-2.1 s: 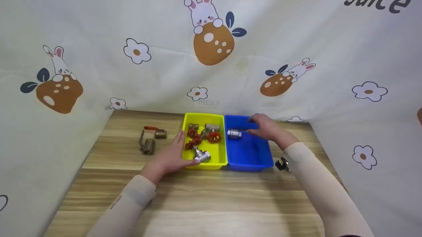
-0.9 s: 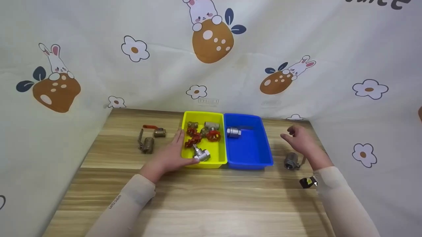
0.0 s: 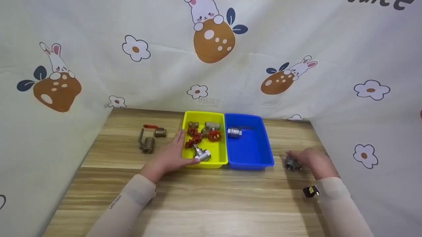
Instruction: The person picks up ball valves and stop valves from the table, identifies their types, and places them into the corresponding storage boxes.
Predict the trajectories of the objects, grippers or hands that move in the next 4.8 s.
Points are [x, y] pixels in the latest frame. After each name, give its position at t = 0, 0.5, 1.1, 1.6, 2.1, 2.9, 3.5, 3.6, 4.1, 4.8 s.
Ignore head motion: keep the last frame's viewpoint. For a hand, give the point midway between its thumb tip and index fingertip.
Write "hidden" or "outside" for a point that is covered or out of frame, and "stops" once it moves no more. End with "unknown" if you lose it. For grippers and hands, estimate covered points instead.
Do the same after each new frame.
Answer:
silver ball valve with dark lever: [292, 163] [291, 164] [291, 163] [290, 159] [290, 158] [289, 157] [289, 152] [289, 151] [289, 148] [287, 144]
right hand: [294, 160] [291, 160] [288, 160] [286, 161] [285, 165] [284, 164] [285, 157] [285, 156] [285, 152] [283, 145]

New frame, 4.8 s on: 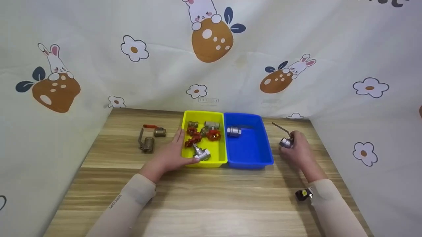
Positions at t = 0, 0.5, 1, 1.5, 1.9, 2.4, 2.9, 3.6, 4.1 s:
silver ball valve with dark lever: [287, 143] [285, 140] [283, 137] [279, 134] [274, 133] [268, 130] [264, 127] [258, 124] [255, 123]
right hand: [283, 144] [281, 140] [278, 137] [273, 135] [269, 133] [263, 130] [258, 127] [253, 125] [250, 123]

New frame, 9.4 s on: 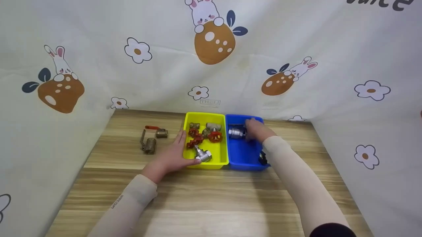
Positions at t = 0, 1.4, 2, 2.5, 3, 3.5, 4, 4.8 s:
right hand: [244, 135] [247, 128] [256, 133] [260, 143] [260, 148] unknown

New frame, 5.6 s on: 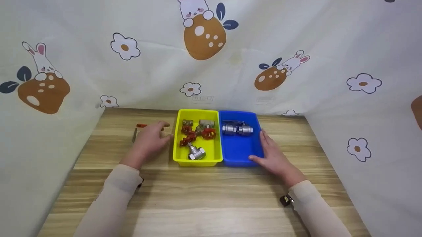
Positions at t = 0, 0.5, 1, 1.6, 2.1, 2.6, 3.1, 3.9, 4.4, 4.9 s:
brass ball valve with red lever: [151, 131] [155, 131] [155, 131] [156, 131] [156, 130] [155, 127] [156, 126] [159, 125] [163, 123] [174, 122]
left hand: [169, 132] [159, 132] [154, 133] [153, 134] [154, 133] [153, 130] [153, 130] [156, 128] [161, 125] [171, 124]

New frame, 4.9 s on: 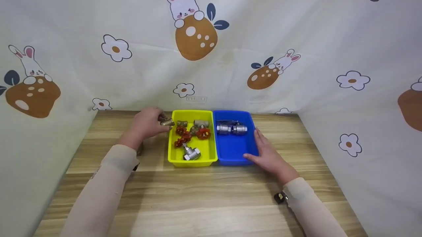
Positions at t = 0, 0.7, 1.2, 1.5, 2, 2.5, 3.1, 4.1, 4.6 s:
brass ball valve with red lever: [167, 123] [179, 122] [188, 123] [194, 123] [203, 124] [210, 125] [219, 128] [233, 131] [238, 132]
left hand: [165, 126] [177, 126] [186, 126] [193, 126] [201, 127] [208, 126] [218, 129] [233, 133] [237, 134]

